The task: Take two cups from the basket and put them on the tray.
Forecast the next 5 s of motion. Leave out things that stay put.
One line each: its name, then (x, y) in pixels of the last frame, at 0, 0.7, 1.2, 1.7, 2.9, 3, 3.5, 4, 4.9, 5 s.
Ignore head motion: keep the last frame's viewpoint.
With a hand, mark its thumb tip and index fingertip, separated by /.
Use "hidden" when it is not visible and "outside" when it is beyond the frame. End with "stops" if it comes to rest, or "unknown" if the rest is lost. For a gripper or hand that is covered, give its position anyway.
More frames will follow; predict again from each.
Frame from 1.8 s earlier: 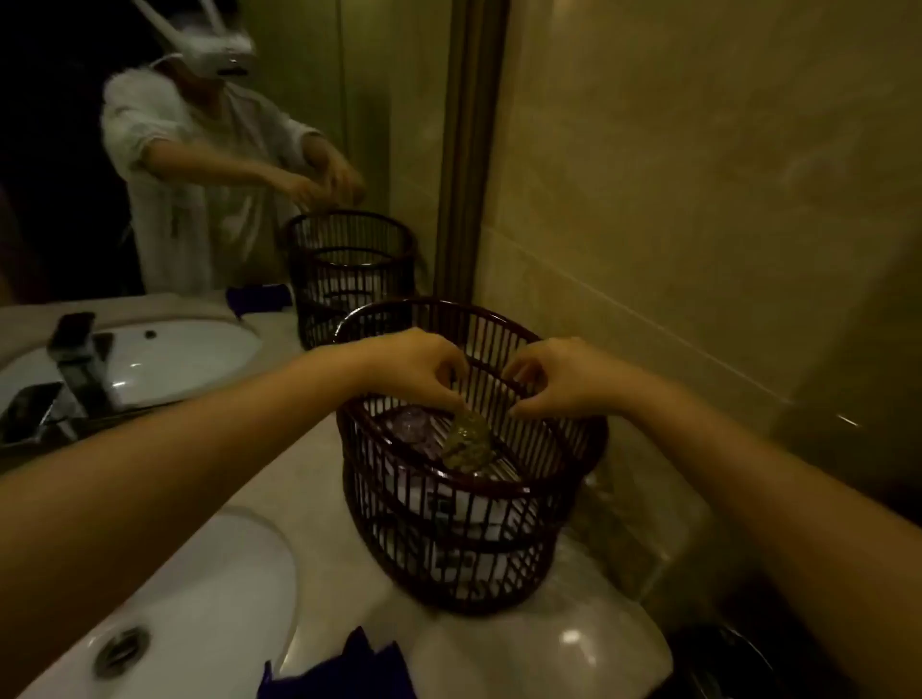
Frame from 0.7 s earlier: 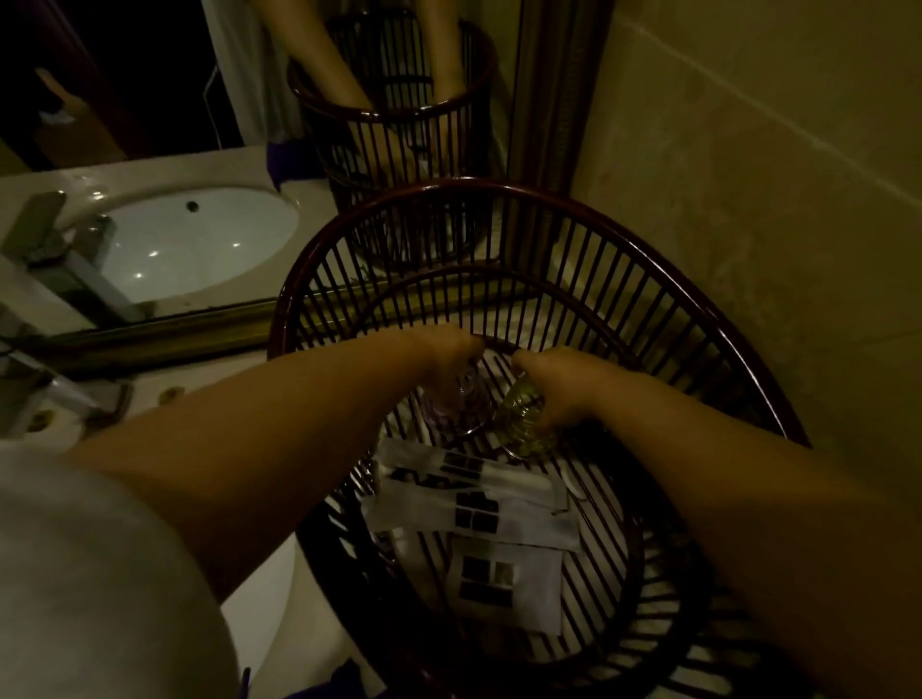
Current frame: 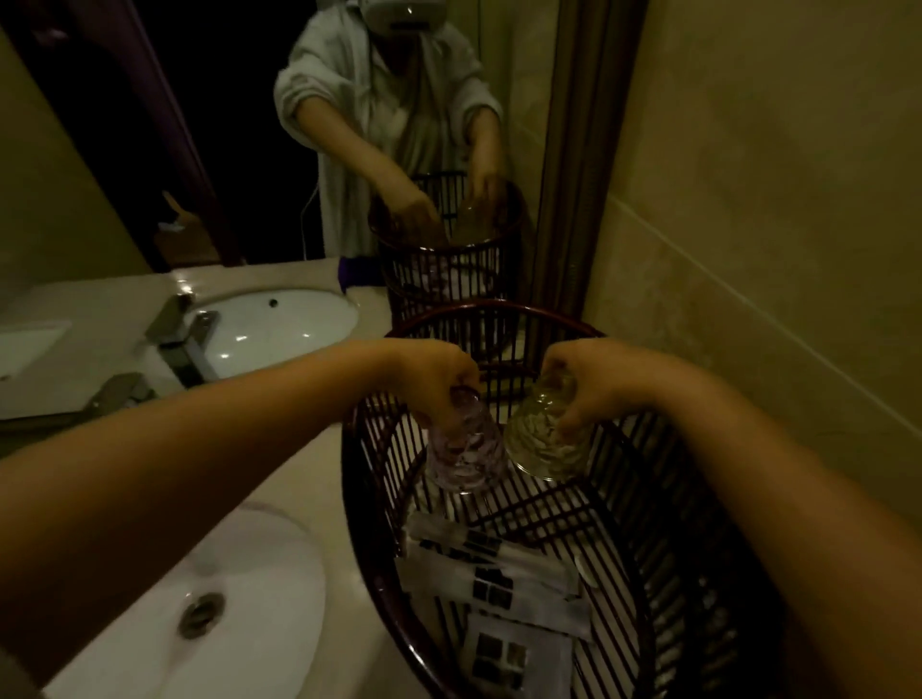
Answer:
purple textured cup: (464, 444) outside hidden outside outside outside outside outside outside outside
yellow-green textured cup: (546, 429) (146, 567) outside outside outside outside outside outside outside outside
left hand: (459, 433)/(477, 397) outside unknown
right hand: (551, 437)/(536, 380) (123, 635)/(61, 456) unknown

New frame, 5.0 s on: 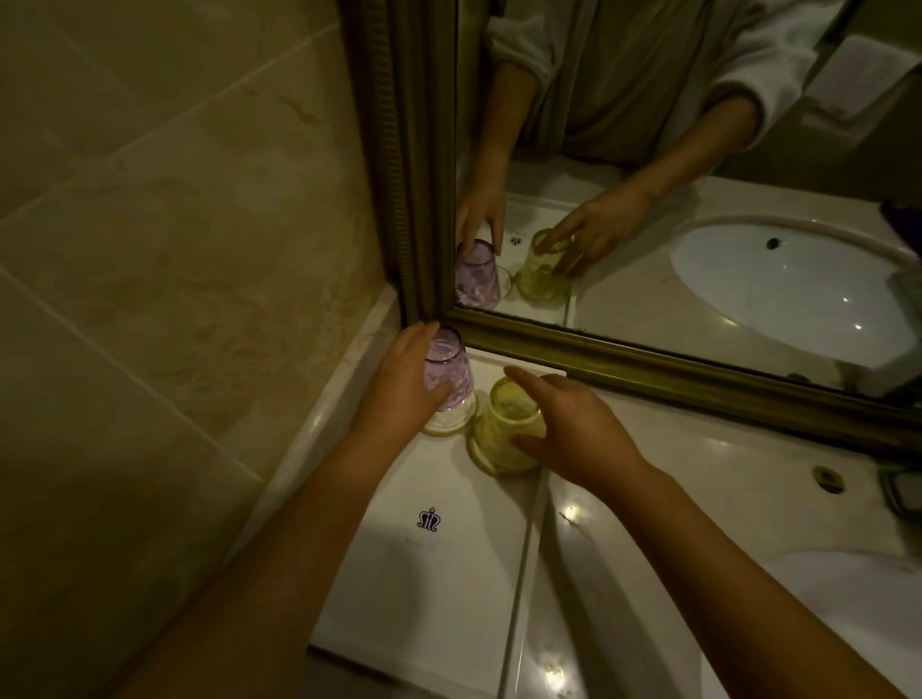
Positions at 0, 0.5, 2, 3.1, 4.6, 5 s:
yellow-green textured cup: (507, 424) (515, 395) (516, 394) (509, 412) stops
round gold-rimmed coaster: (449, 414) (449, 414) (449, 414) (444, 414) (418, 395) (424, 398)
round gold-rimmed coaster: (500, 450) (504, 439) (513, 419) hidden hidden hidden
left hand: (450, 380)/(429, 322) (471, 460)/(475, 428) (443, 468)/(439, 436) (435, 453)/(436, 429) (413, 469)/(408, 422) (410, 460)/(398, 415)
right hand: (509, 433)/(505, 358) (520, 405)/(525, 334) (518, 406)/(514, 334) (449, 379)/(441, 322) (442, 368)/(436, 318) (432, 374)/(426, 319)

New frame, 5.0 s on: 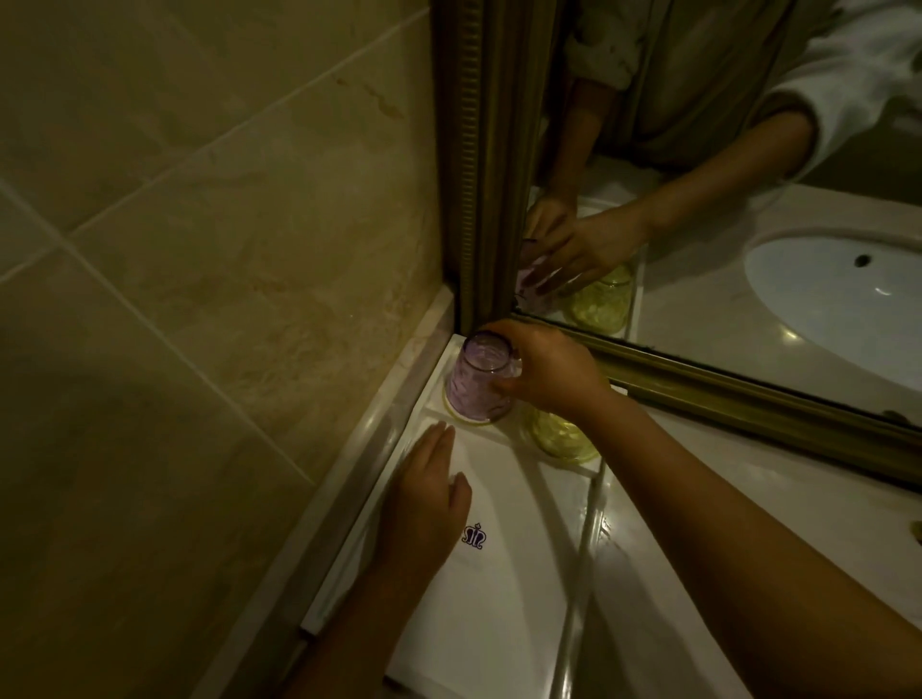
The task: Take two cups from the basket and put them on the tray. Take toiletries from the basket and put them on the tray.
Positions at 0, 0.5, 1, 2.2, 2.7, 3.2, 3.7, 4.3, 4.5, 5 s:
purple textured cup: (481, 378) (484, 378) (483, 378) (498, 394) stops
yellow-green textured cup: (563, 431) (569, 414) stops
left hand: (457, 470)/(447, 422) (485, 400)/(460, 351) (485, 399)/(463, 352) unknown
right hand: (486, 382)/(483, 324) (565, 450)/(605, 393) (567, 441)/(599, 392) unknown

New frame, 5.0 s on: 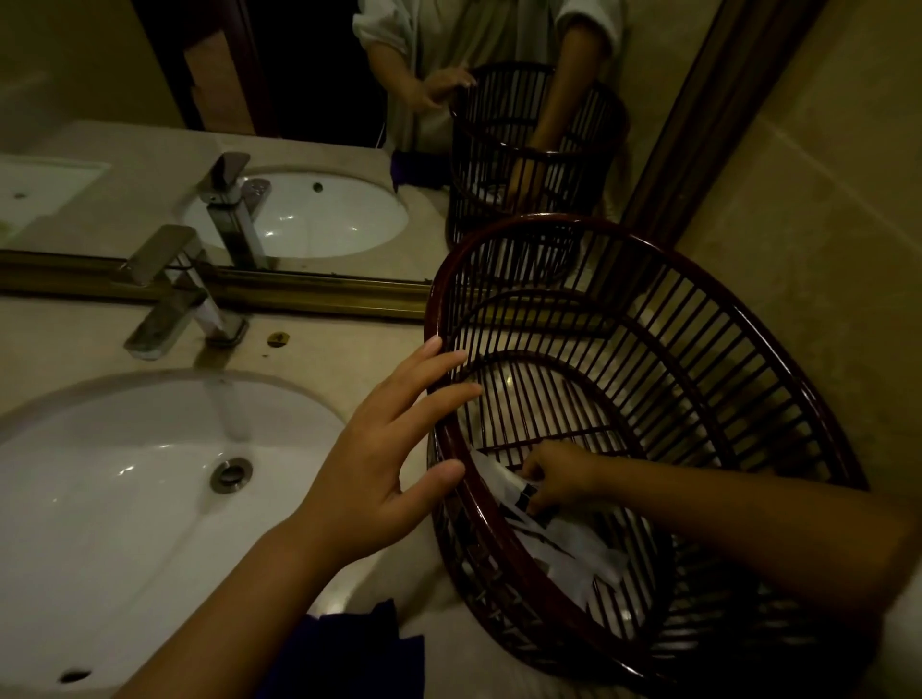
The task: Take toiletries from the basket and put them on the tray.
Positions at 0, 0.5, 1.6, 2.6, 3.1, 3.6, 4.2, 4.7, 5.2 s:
long wrapped toothbrush packet: (533, 507) (548, 408) (289, 363) (278, 438) (299, 435) (311, 420) (298, 434) (279, 468) (279, 485)
long wrapped comb packet: (521, 484) (499, 363) (350, 434) (328, 469) (351, 472) (369, 469) (384, 482) (374, 503) (365, 519)
long wrapped toothbrush packet: hidden (533, 512) (533, 512) (546, 510) (568, 565) (564, 423) (251, 312) (244, 354) (245, 390)
small square toiletry sachet: (559, 574) (559, 574) (559, 574) (559, 574) (585, 595) (575, 457) (236, 369) (241, 400) (260, 456)
left hand: (466, 440)/(479, 376) (472, 435)/(472, 352) (274, 345)/(299, 330) (266, 435)/(275, 427) (290, 433)/(295, 427) (301, 416)/(304, 412) (277, 387)/(281, 386) (241, 391)/(268, 394) (256, 408)/(268, 413)
right hand: (527, 512)/(521, 496) (534, 399)/(539, 393) (312, 382)/(303, 372) (533, 504)/(527, 502) (541, 559)/(542, 553) (575, 412)/(571, 413) (302, 330)/(302, 317) (277, 376)/(292, 363) (310, 329)/(309, 302)

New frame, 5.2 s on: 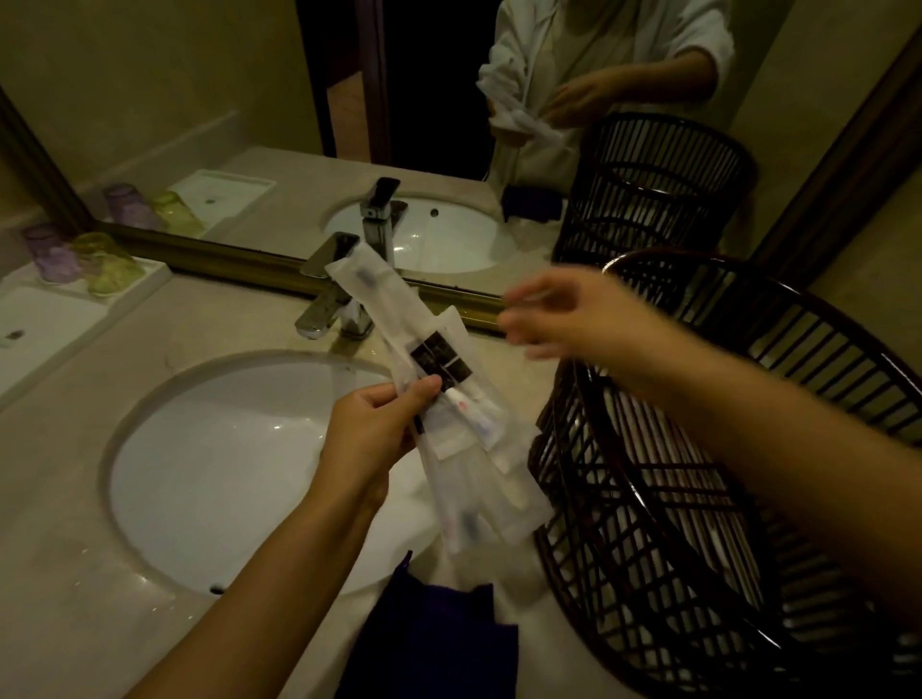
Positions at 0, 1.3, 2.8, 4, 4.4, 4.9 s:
long wrapped toothbrush packet: (439, 447) (455, 462) outside outside outside outside
long wrapped comb packet: (507, 490) (517, 505) outside hidden hidden outside
long wrapped toothbrush packet: (438, 360) (457, 390) outside outside outside outside
small square toiletry sachet: (442, 415) (468, 436) outside hidden hidden outside
small round white soap: hidden (709, 512) outside (23, 305) (82, 310) (83, 310)
left hand: (431, 379)/(438, 385) (451, 405)/(457, 414) outside outside outside outside
right hand: (500, 317)/(499, 296) (706, 504)/(708, 489) outside (38, 302)/(43, 298) (94, 298)/(100, 299) outside

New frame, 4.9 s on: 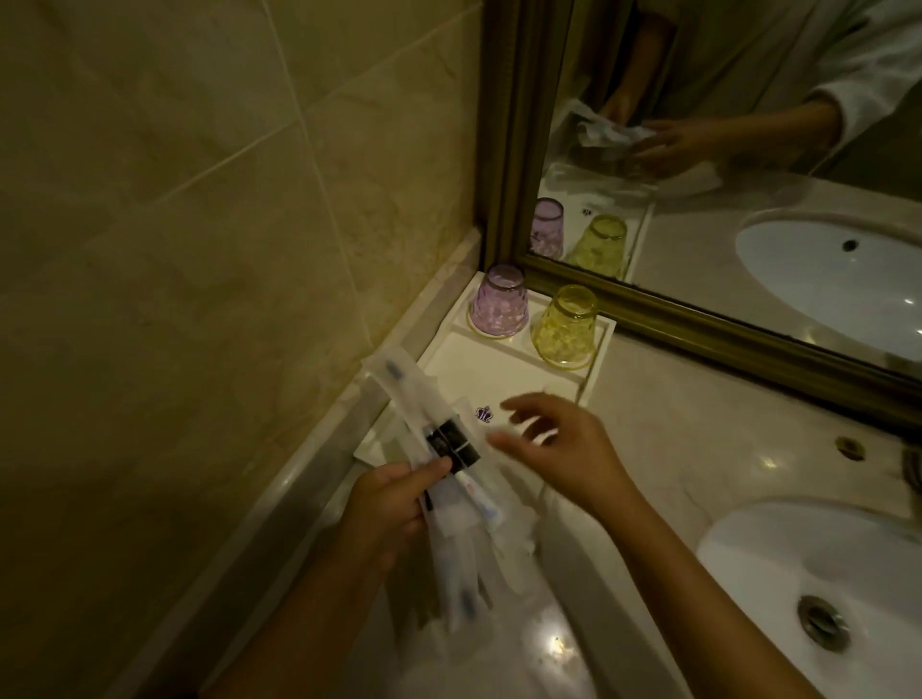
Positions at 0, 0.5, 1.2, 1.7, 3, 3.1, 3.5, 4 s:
long wrapped toothbrush packet: (445, 529) (423, 518) (374, 551) (380, 553) (411, 538) (411, 537) (419, 533) (438, 529)
long wrapped comb packet: (504, 555) (482, 577) (429, 609) (442, 594) (468, 602) (469, 602) (480, 605) (498, 609)
long wrapped toothbrush packet: (452, 445) (469, 454) (456, 406) (419, 399) (427, 387) stops
small square toiletry sachet: (454, 497) (435, 475) (385, 510) (387, 506) (510, 475) (509, 474) (511, 474) (518, 478)
left hand: (446, 461)/(452, 467) (433, 500)/(438, 491) (385, 540)/(382, 526) (386, 535)/(383, 525) (416, 529)/(419, 528) (417, 530)/(420, 526) (425, 526)/(429, 524) (441, 516)/(442, 514)
right hand: (485, 438)/(497, 410) (483, 474)/(478, 472) (450, 429)/(470, 387) (402, 434)/(420, 379) (502, 459)/(479, 445) (503, 447)/(492, 408) (507, 495)/(507, 459) (454, 544)/(467, 522)

